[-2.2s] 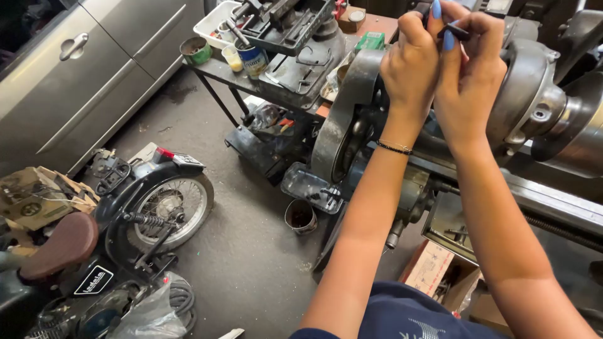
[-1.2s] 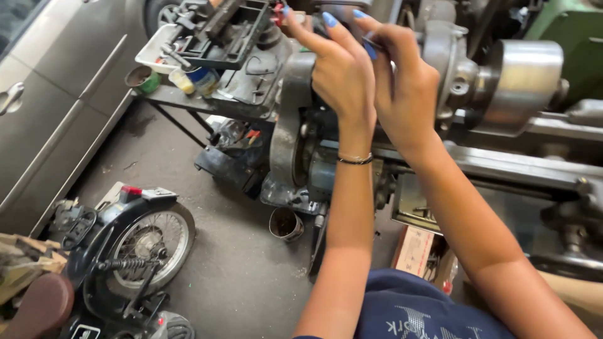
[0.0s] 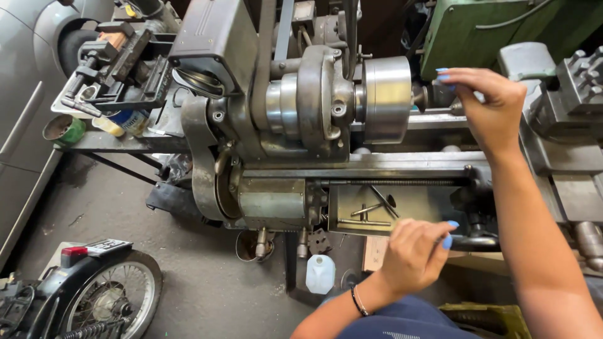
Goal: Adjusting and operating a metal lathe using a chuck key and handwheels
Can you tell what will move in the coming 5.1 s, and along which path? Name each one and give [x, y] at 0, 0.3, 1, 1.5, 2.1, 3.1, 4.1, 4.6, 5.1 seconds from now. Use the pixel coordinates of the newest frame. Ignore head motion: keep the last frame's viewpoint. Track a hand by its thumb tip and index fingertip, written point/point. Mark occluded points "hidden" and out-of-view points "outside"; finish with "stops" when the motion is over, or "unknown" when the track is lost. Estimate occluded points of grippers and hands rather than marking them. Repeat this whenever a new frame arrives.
small folded piece of sandpaper: [443, 86] [429, 89] [425, 91] stops
right hand: [455, 82]/[444, 80] [446, 87]/[435, 90] [447, 90]/[432, 94] [449, 92]/[432, 96] [449, 93]/[433, 99] [453, 96]/[431, 99] stops

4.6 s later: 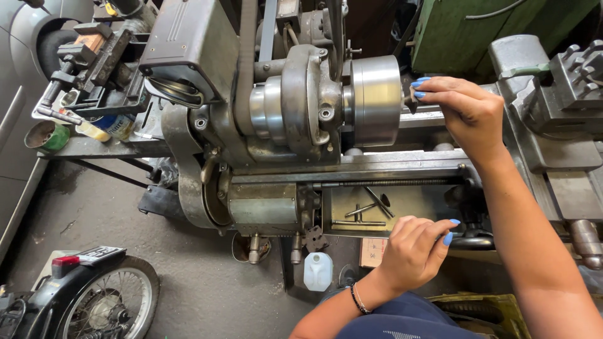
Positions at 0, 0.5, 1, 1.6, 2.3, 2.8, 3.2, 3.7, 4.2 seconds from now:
left hand: [445, 238]/[451, 225] [445, 237]/[450, 224] [444, 237]/[451, 226] [445, 238]/[451, 225] [445, 235]/[448, 222] [393, 202]/[394, 187] [322, 122]/[314, 102] [332, 44]/[326, 15] [340, 47]/[330, 11]

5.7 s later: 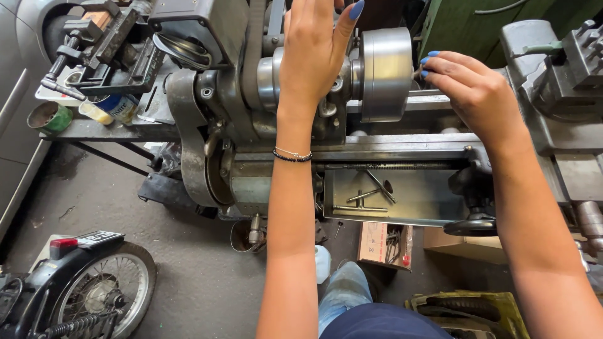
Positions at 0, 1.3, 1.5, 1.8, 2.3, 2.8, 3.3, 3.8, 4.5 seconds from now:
left hand: [354, 11]/[342, 6] [353, 13]/outside [353, 13]/outside [355, 12]/[341, 1] [355, 12]/[343, 8] [355, 14]/[343, 5] [372, 29]/[364, 10] [368, 26]/[361, 19] [366, 26]/[359, 23]

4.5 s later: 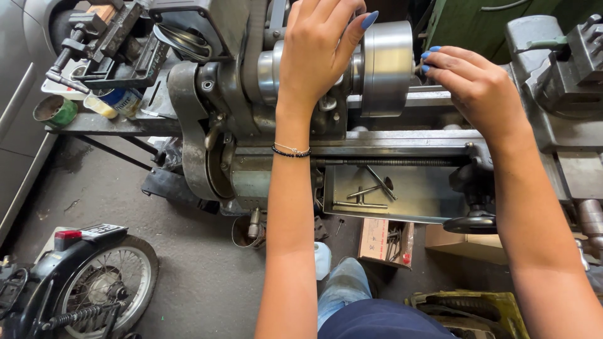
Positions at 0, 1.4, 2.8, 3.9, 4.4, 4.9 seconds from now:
small folded piece of sandpaper: [423, 66] [423, 66] [423, 66] [423, 65] [472, 37] [466, 41]
right hand: [442, 70]/[428, 73] [443, 69]/[427, 72] [442, 69]/[427, 73] [441, 71]/[428, 73] [471, 39]/[488, 25] [474, 39]/[473, 32]

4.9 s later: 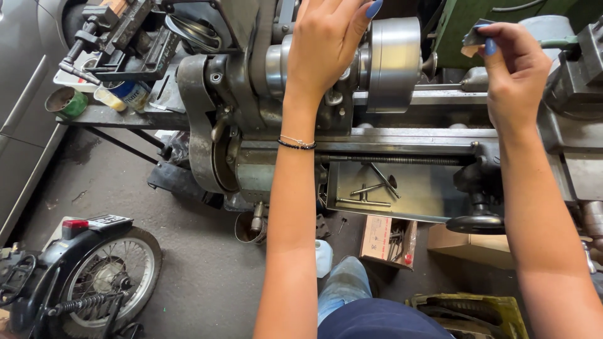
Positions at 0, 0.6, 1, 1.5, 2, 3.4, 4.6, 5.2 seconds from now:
small folded piece of sandpaper: [475, 40] [467, 52] [454, 53] [439, 64] stops
right hand: [483, 38]/[483, 31] [462, 49]/[469, 48] [465, 53]/[455, 48] [455, 57]/[436, 60] [449, 58]/[437, 62] [450, 61]/[435, 64] [456, 62]/[433, 64] [455, 62]/[434, 62]

